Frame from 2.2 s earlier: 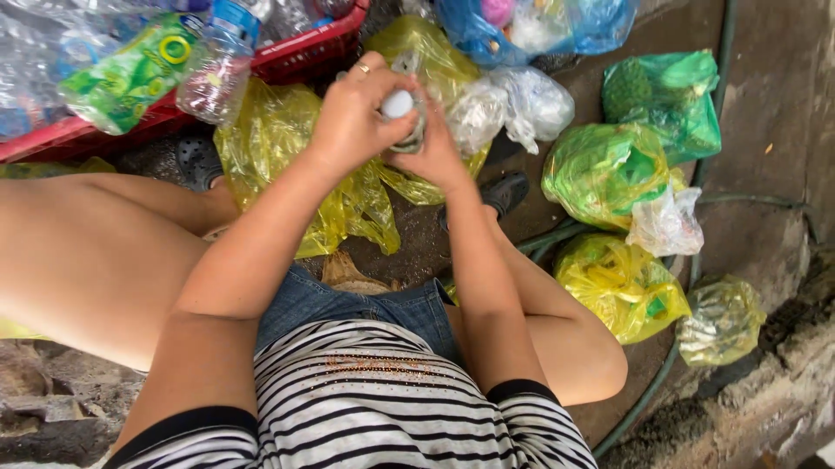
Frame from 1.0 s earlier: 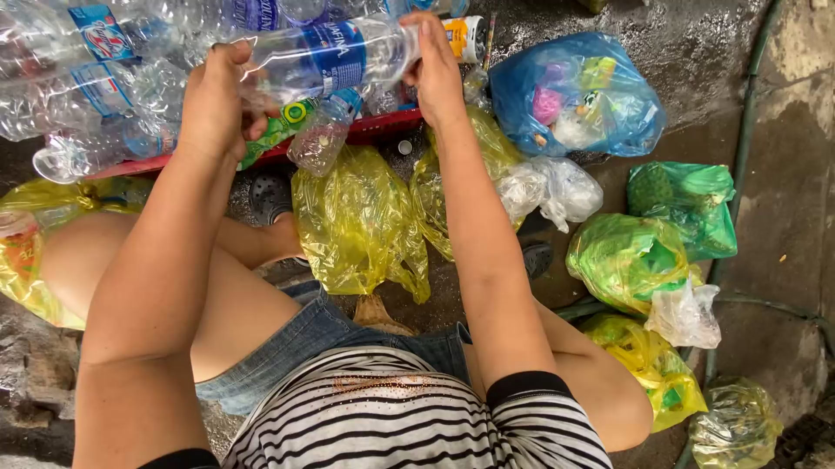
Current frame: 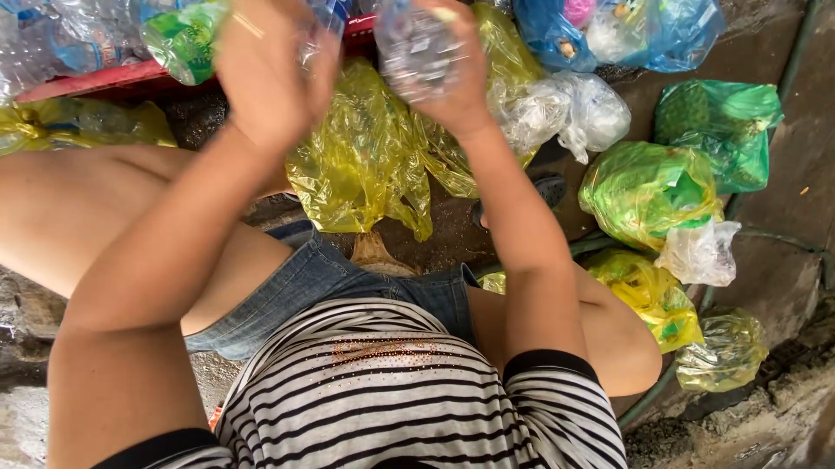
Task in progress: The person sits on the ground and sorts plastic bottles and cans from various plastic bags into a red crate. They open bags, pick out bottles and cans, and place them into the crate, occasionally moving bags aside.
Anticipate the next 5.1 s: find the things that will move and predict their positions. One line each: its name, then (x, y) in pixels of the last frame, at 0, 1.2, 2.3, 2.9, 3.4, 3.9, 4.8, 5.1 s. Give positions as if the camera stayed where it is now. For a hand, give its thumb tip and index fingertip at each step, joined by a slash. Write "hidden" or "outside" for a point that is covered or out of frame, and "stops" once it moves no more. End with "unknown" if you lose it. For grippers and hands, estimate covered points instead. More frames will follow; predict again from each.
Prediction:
small clear bottle with blue cap: (420, 50) (392, 156) (377, 212) stops
yellow plastic bag: (359, 156) (365, 118) (415, 121) stops
blue plastic bag: (618, 31) (618, 31) (526, 58) (509, 60) (504, 71) (541, 53) (541, 53) (541, 44)
yellow C2 tea bottle: hidden hidden (521, 11) (521, 11) (512, 53) (533, 58) outside outside
right hand: (395, 68)/(437, 19) (413, 160)/(403, 137) (429, 188)/(425, 172) (541, 58)/(536, 58) (488, 80)/(498, 74) (534, 93)/(519, 78) (524, 111)/(547, 73) (517, 109)/(529, 84)

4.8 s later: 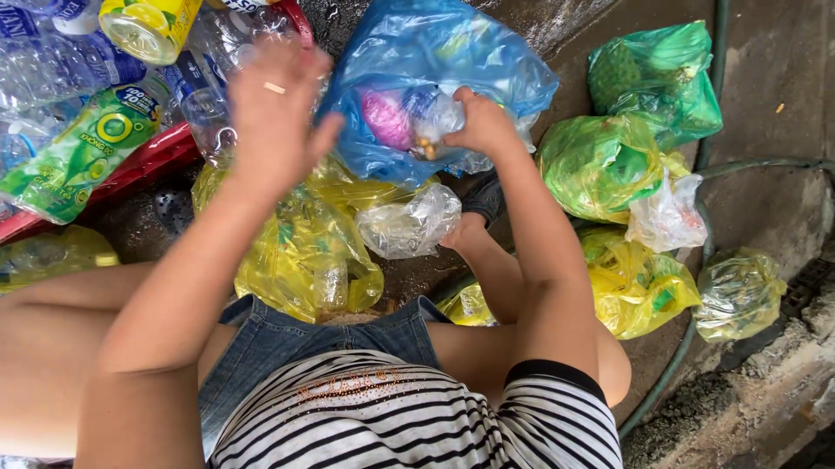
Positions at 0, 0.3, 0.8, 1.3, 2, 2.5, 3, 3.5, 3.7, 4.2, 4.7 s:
yellow plastic bag: (294, 245) (294, 245) (294, 245) (294, 245) (294, 245) (294, 245) (294, 245) (247, 212) (237, 210) (267, 223) (267, 223)
blue plastic bag: (433, 85) (426, 85) (411, 99) (398, 112) (398, 112) (398, 112) (398, 112) (398, 112) (398, 112) (396, 96) (413, 102)
small clear bottle with dark blue label: (437, 112) (426, 132) (386, 175) (408, 132) (382, 162) (151, 171) (309, 244) hidden hidden hidden hidden
white plastic bag with pink item: (398, 120) (398, 120) hidden hidden hidden (392, 146) (381, 118) (381, 118) (381, 118) (398, 114) (390, 141)
left hand: (328, 124)/(307, 59) (407, 149)/(421, 105) (360, 205)/(395, 168) (383, 158)/(399, 107) (362, 193)/(376, 141) (171, 224)/(87, 143) (309, 275)/(298, 222) (349, 242)/(352, 228) (335, 239)/(336, 213) (377, 194)/(372, 193) (374, 174)/(375, 173)
right hand: (445, 143)/(456, 97) (430, 150)/(431, 124) (378, 213)/(377, 212) (415, 154)/(434, 108) (401, 195)/(395, 188) (401, 190)/(396, 174) (340, 241)/(349, 226) (337, 194)/(345, 203) (328, 199)/(338, 199) (455, 120)/(451, 104) (436, 113)/(432, 111)

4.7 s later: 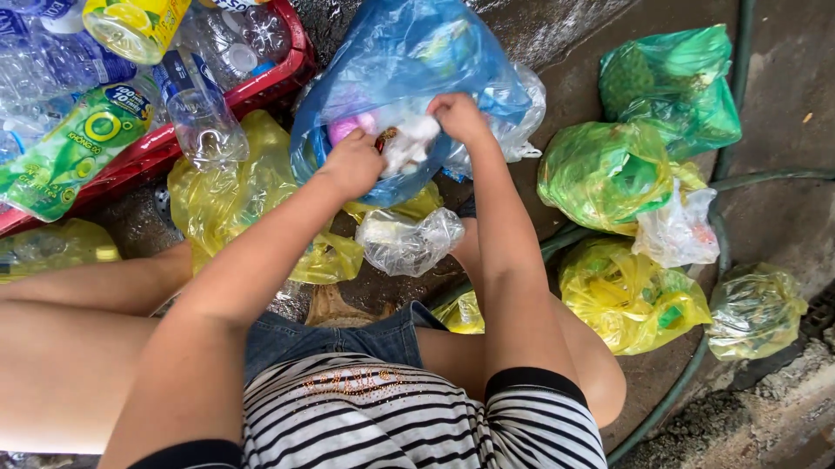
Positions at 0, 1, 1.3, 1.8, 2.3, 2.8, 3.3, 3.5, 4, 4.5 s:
clear bottle with light blue and red label: hidden (447, 107) (468, 126) (344, 68) (510, 194) (614, 236) (509, 205) (313, 146) (133, 131) (154, 121)
white plastic bag with pink item: (389, 134) (375, 129) (365, 114) (392, 155) (413, 140) (399, 221) stops
left hand: (370, 168)/(372, 167) (339, 159)/(341, 155) (432, 180)/(435, 100) (358, 57)/outside (410, 144)/(386, 116) (480, 196)/(497, 159) (392, 213)/(410, 219) (244, 225)/(206, 159) (10, 147)/(28, 130) (31, 138)/(36, 123)
right hand: (436, 105)/(433, 103) (456, 122)/(485, 91) (485, 140)/(509, 97) (485, 102)/(472, 96) (544, 152)/(554, 161) outside/(826, 251) (779, 90)/(716, 125) outside/(464, 43) (266, 80)/(255, 49) (291, 89)/(289, 66)

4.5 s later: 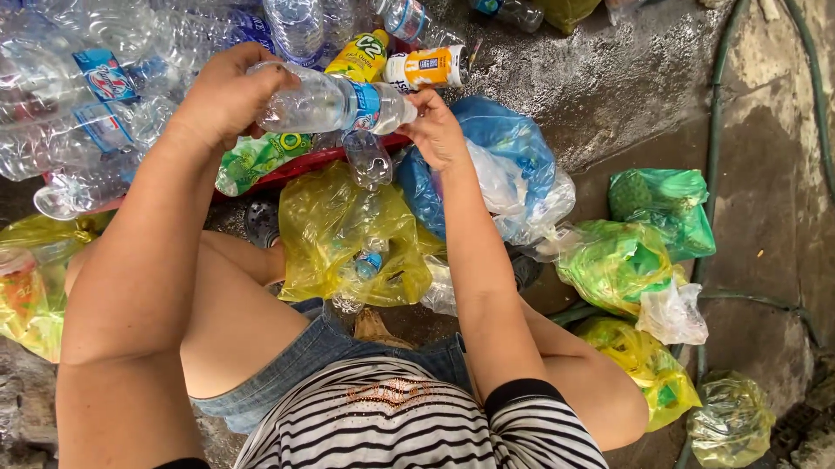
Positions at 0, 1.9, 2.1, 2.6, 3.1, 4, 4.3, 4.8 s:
yellow plastic bag: (350, 234) (350, 234) (337, 195) (336, 185) (323, 190) stops
blue plastic bag: (483, 167) (483, 167) (483, 167) (483, 167) (483, 167) (479, 145) (489, 135) (481, 144)
clear bottle with light blue and red label: (333, 104) (326, 79) stops
orange and white bottle: (424, 68) hidden (454, 168) (388, 179) (336, 187) stops
white plastic bag with pink item: (496, 182) (496, 182) (496, 182) (496, 182) (481, 152) (491, 173) (485, 159) (550, 163)
left hand: (291, 84)/(284, 79) (375, 147)/(355, 136) (330, 258)/(337, 245) (320, 199)/(316, 186) (443, 194)/(460, 168) (387, 179)/(379, 165) (388, 189)/(382, 185) (394, 202)/(396, 196)

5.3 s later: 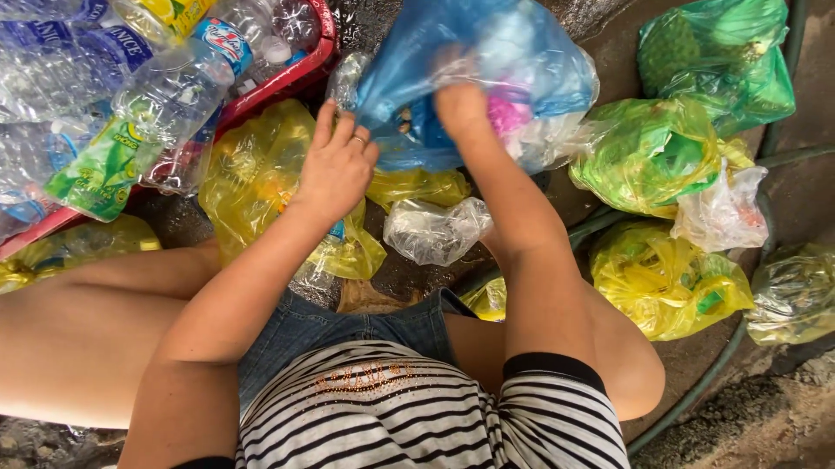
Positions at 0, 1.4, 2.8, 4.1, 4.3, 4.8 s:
blue plastic bag: (470, 81) (478, 82) (470, 94) (429, 85) (429, 87) (414, 90)
left hand: (364, 159)/(363, 152) (370, 167)/(368, 155) (372, 143)/(372, 137) (357, 69)/(362, 58) (351, 74)/(353, 58) (381, 31)/(371, 7)
right hand: (442, 89)/(440, 67) (452, 75)/(454, 49) (451, 98)/(471, 65) (572, 95)/(566, 88) (562, 106)/(556, 100) (550, 89)/(531, 87)

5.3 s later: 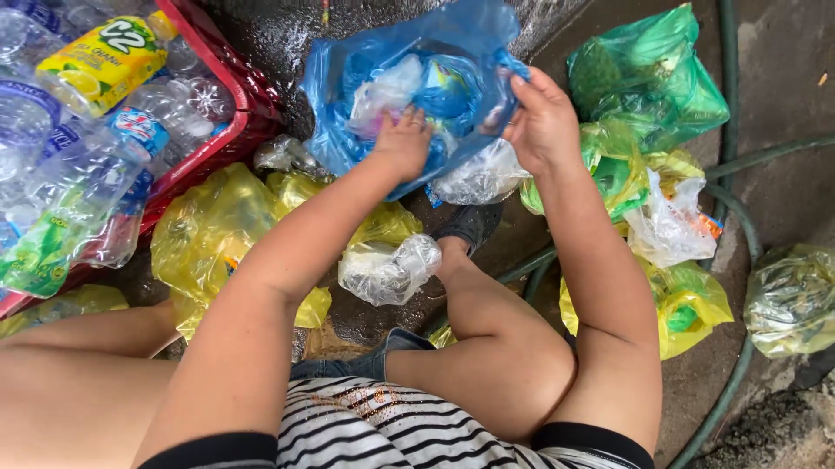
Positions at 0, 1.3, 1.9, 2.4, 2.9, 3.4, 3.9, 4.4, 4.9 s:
blue plastic bag: (407, 94) (479, 55) (422, 101) stops
white plastic bag with pink item: (389, 98) (403, 111) (403, 111) (403, 111) (403, 111) (403, 111) (403, 111) hidden hidden
clear bottle with blue and green label: hidden hidden outside outside outside outside outside outside (47, 130)
clear bottle with blue and pink label: hidden hidden hidden hidden hidden (349, 48) (287, 13) outside hidden
left hand: (418, 148)/(431, 123) (479, 94)/(474, 85) outside unknown
right hand: (516, 80)/(503, 74) (636, 19)/(632, 26) (365, 35)/outside (367, 65)/(385, 21) (362, 79)/(381, 36) (385, 46)/(402, 13) (319, 32)/outside (75, 233)/(26, 124) (178, 166)/(134, 92)

